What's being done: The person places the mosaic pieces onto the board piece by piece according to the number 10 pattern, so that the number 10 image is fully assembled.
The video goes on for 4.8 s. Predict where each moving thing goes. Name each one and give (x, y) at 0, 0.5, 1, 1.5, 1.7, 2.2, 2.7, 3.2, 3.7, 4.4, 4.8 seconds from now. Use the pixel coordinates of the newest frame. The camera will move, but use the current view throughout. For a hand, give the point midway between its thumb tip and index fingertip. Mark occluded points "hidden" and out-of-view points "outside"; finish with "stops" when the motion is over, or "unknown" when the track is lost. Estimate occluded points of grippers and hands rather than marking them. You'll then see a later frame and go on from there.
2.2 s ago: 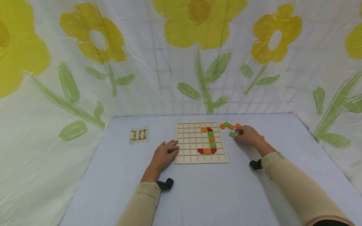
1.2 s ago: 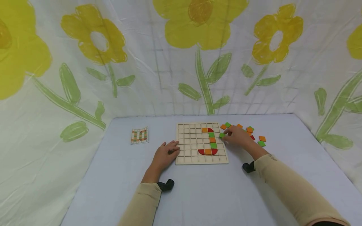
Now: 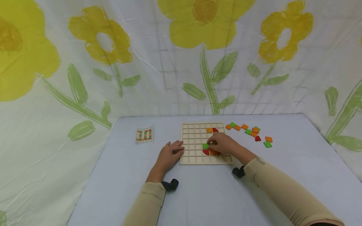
orange square tile: (238, 127) (238, 127) (238, 127) (238, 127) (238, 129) (236, 131) (232, 133) (228, 134) (230, 135) (207, 138) (204, 140)
right hand: (205, 146) (209, 143) (205, 145) (230, 131) (235, 131) (235, 132) (230, 134) (224, 133) (227, 136) (203, 139) (200, 141)

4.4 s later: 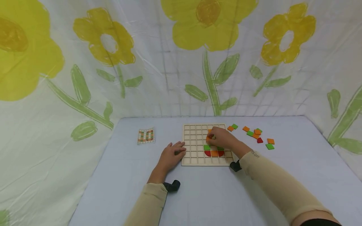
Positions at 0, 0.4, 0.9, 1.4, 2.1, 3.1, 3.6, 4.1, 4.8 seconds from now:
green square tile: (235, 126) (235, 126) (235, 126) (235, 126) (235, 126) (236, 128) (233, 125) (209, 133) (205, 136)
right hand: (205, 140) (202, 142) (204, 141) (222, 127) (235, 128) (235, 130) (231, 127) (206, 134) (203, 137)

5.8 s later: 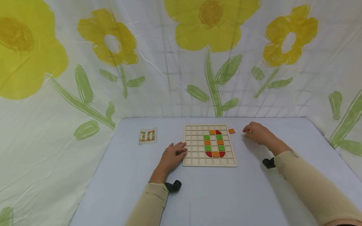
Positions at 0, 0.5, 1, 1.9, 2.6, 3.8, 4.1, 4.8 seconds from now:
red quarter-circle tile: (261, 142) (261, 142) (258, 142) (246, 143) (219, 132) (206, 132) stops
right hand: (242, 134) (259, 143) (257, 143) (245, 144) (217, 132) (203, 132) (204, 132) (231, 126)

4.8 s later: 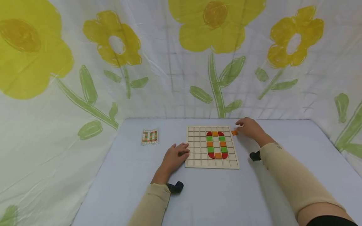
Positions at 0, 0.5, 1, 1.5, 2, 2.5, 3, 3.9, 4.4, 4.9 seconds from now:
orange square tile: (235, 132) (235, 132) (235, 132) (235, 127) (207, 130) (191, 133) stops
right hand: (234, 127) (235, 132) (234, 134) (234, 129) (206, 130) (191, 134) (188, 134) (230, 127) (252, 129) (253, 138)

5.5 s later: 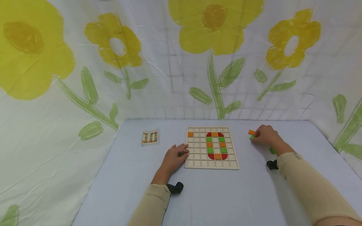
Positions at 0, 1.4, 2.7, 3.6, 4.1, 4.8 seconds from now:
green square tile: (252, 137) (196, 133) stops
orange square tile: (252, 132) (252, 132) hidden (250, 132) (241, 129) (204, 134)
right hand: (251, 139) (194, 134) (225, 126) (249, 134) (240, 130) (202, 135)

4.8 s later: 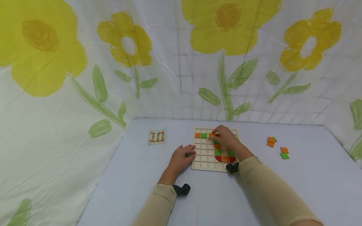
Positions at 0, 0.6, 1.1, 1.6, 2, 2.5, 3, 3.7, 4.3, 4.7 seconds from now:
orange square tile: (212, 136) (204, 140) stops
green square tile: (284, 156) (284, 156) (284, 156) (284, 156) (284, 156) (284, 155) (283, 154) (282, 154) (277, 156) (252, 150)
right hand: (209, 136) (202, 140) (202, 141) (204, 138) (235, 130) (273, 139) (282, 156) (281, 156) (275, 156) (250, 151)

